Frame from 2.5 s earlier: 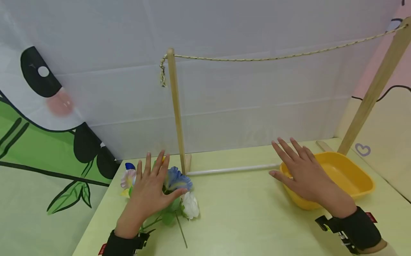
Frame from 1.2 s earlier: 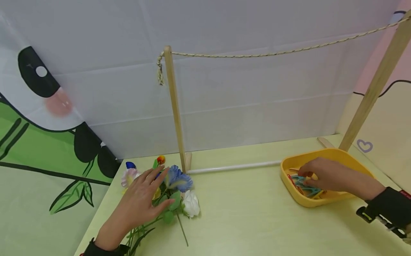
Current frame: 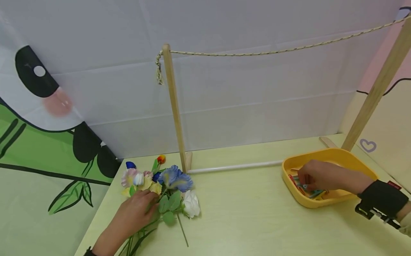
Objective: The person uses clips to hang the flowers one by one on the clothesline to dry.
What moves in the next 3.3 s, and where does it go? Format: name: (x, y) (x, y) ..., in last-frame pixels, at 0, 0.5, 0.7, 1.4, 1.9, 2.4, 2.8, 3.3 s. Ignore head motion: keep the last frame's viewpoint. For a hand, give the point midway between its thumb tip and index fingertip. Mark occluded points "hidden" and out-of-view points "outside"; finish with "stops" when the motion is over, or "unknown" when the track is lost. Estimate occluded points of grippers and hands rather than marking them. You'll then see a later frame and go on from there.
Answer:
light blue iris flower: (176, 180) (176, 180) (179, 181) (183, 182) (184, 189) (194, 186) (199, 184) (207, 179)
teal clothespin: hidden hidden hidden (299, 179) (300, 171) (282, 161) (268, 152) (248, 122)
left hand: (154, 202) (154, 208) (157, 206) (164, 211) (178, 215) (187, 171) (195, 154) (204, 140)
right hand: (296, 189) (292, 184) (290, 184) (289, 183) (287, 175) (272, 161) (262, 153) (244, 119)

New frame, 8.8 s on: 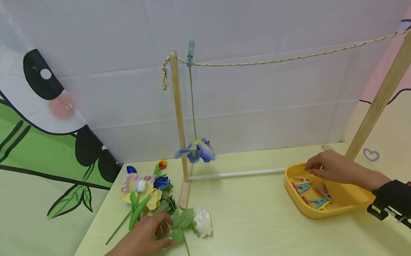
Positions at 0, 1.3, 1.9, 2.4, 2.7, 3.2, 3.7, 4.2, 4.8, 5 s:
white rose with leaves: (184, 224) (212, 201) (218, 206) (224, 210) (226, 210) (230, 202) (229, 202) (229, 187) (223, 161) (225, 157)
pale orange clothespin: (302, 181) (302, 181) (297, 180) (297, 181) (296, 183) (297, 182) (300, 174) (287, 146) (252, 114) (242, 102)
left hand: (169, 233) (196, 217) (197, 217) (207, 231) (213, 231) (227, 220) (226, 184) (227, 166) (221, 133) (222, 126)
right hand: (300, 172) (290, 182) (286, 183) (285, 183) (284, 185) (287, 186) (290, 175) (280, 148) (249, 113) (239, 99)

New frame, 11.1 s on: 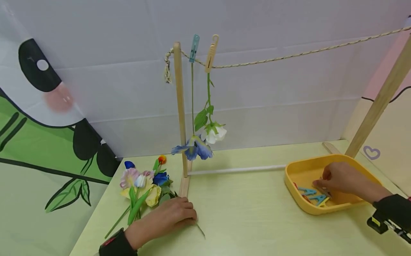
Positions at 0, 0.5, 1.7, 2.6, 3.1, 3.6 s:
dark blue rose with leaves: (166, 191) (167, 192) (175, 185) (221, 182) (240, 153) (238, 132)
dusty pink clothespin: (322, 188) (321, 183) (304, 155) (269, 126) (255, 80) (238, 46)
left hand: (190, 221) (193, 221) (206, 178) (226, 144) (234, 110) (229, 91)
right hand: (312, 184) (309, 185) (293, 158) (261, 120) (249, 73) (235, 36)

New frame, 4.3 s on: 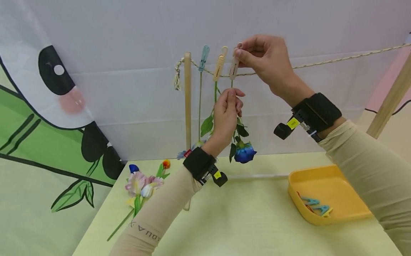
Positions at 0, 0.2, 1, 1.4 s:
dark blue rose with leaves: (240, 133) (240, 132) (237, 132) (236, 141)
left hand: (233, 94) (233, 94) (232, 92) (227, 103)

